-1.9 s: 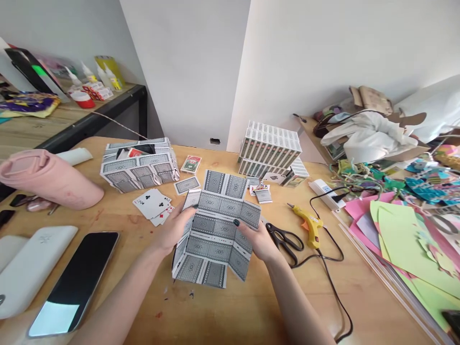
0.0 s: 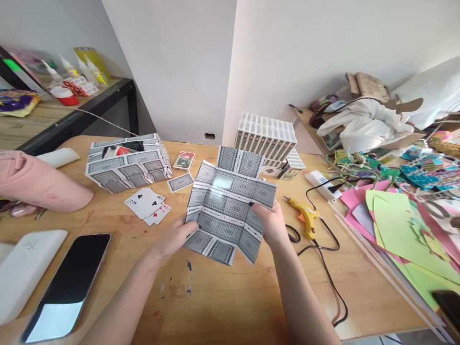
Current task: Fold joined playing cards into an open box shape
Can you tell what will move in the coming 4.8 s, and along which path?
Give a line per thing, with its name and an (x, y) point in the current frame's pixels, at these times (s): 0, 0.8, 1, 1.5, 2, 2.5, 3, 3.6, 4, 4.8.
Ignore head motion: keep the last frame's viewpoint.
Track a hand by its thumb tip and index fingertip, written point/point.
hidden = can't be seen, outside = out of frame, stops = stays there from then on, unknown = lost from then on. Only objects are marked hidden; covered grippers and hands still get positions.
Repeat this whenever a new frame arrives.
sheet of joined playing cards: (229, 205) (206, 192) (217, 195) (221, 200) (227, 191) (239, 213) (222, 217) (225, 217) stops
left hand: (198, 225)/(203, 227) (184, 208)/(185, 205) (189, 211)/(189, 209) (195, 215)/(197, 223) (192, 217)/(197, 204) (218, 241)/(207, 208) (211, 225)/(206, 197) (217, 224)/(208, 200) (220, 224)/(208, 201) (221, 229)/(209, 201)
right hand: (252, 203)/(245, 191) (268, 214)/(225, 215) (244, 232)/(225, 211) (229, 224)/(235, 202) (230, 218)/(228, 208) (212, 227)/(210, 218) (228, 238)/(217, 220) (229, 229)/(224, 221) (232, 229)/(233, 212) (233, 226)/(233, 209)

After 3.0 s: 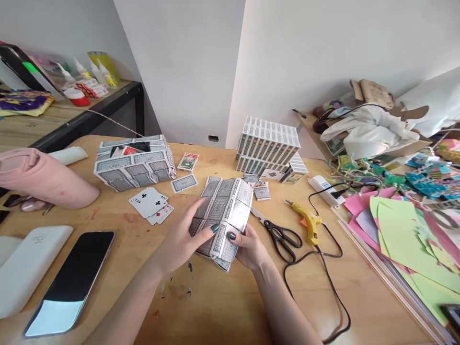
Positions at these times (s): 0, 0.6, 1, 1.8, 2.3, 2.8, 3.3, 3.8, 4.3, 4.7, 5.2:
sheet of joined playing cards: (224, 218) (227, 218) (229, 217) (228, 215) (224, 213) (226, 212) (226, 211) (226, 213) (225, 214) (227, 211) (208, 208)
left hand: (213, 225)/(209, 198) (220, 225)/(210, 201) (222, 225)/(210, 202) (223, 230)/(212, 202) (219, 231)/(207, 198) (222, 228)/(211, 198) (220, 229)/(212, 198) (218, 232)/(212, 198) (222, 232)/(213, 201) (225, 231)/(213, 200) (204, 216)/(210, 202)
right hand: (230, 239)/(219, 221) (231, 230)/(226, 222) (234, 230)/(236, 214) (235, 227)/(236, 210) (232, 224)/(230, 210) (235, 219)/(233, 208) (233, 218)/(230, 207) (231, 218)/(229, 209) (232, 219)/(230, 209) (232, 219)/(233, 209) (213, 276)/(230, 199)

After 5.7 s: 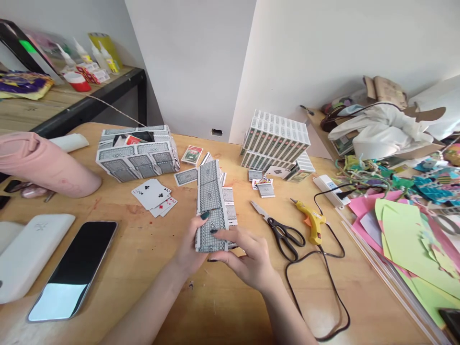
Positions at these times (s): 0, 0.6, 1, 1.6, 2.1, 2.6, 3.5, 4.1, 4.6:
sheet of joined playing cards: (213, 205) (214, 204) (212, 202) (214, 201) (215, 198) (217, 198) (230, 182) (225, 186) (223, 232)
left hand: (209, 214)/(224, 218) (209, 237)/(212, 238) (214, 235)/(217, 236) (217, 235)/(221, 236) (218, 229)/(215, 231) (223, 229)/(218, 232) (232, 188)/(226, 189) (239, 176)/(232, 167) (237, 175)/(239, 178)
right hand: (215, 260)/(213, 238) (234, 244)/(231, 245) (247, 238)/(233, 245) (242, 241)/(231, 242) (241, 230)/(237, 236) (241, 227)/(238, 234) (261, 197)/(256, 180) (231, 189)/(252, 155) (238, 184)/(231, 166)

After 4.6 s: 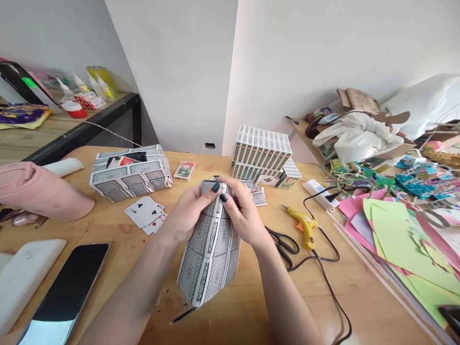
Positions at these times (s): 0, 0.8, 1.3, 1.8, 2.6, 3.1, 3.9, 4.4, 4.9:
sheet of joined playing cards: (211, 244) (206, 250) (212, 251) (210, 259) (212, 254) (211, 260) (211, 268) (210, 266) (204, 226)
left hand: (221, 188)/(225, 191) (213, 191)/(214, 191) (210, 206)/(203, 219) (219, 211)/(215, 204) (221, 202)/(224, 192) (222, 217)/(232, 198) (227, 222)/(232, 206) (230, 216)/(230, 196) (208, 188)/(214, 181)
right hand: (223, 197)/(216, 180) (228, 192)/(222, 197) (226, 205)/(220, 205) (221, 226)/(223, 209) (229, 210)/(225, 211) (232, 219)/(222, 208) (228, 223)/(216, 214) (229, 213)/(214, 201) (218, 206)/(226, 172)

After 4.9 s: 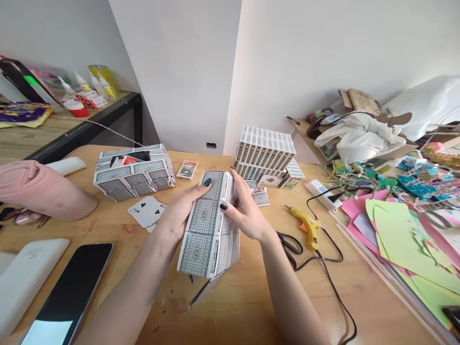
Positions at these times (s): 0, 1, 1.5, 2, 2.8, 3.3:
sheet of joined playing cards: (210, 225) (216, 227) (227, 210) (215, 240) (212, 252) (224, 257)
left hand: (214, 187)/(219, 181) (232, 198)/(233, 192) (231, 199)/(235, 194) (222, 191)/(224, 186) (227, 196)/(230, 201) (238, 204)/(239, 201)
right hand: (224, 205)/(231, 171) (234, 190)/(232, 172) (242, 183)/(237, 169) (235, 187)/(220, 181) (241, 198)/(224, 194) (246, 188)/(228, 199)

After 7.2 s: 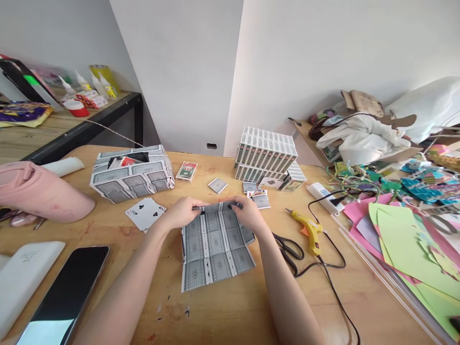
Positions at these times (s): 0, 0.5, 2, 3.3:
sheet of joined playing cards: (215, 244) (216, 246) (212, 266) (220, 256)
left hand: (200, 212)/(213, 206) (202, 214)/(204, 215) (206, 226)/(205, 230) (208, 214)/(218, 209)
right hand: (235, 208)/(223, 203) (237, 209)/(227, 209) (238, 224)/(226, 214) (247, 228)/(247, 212)

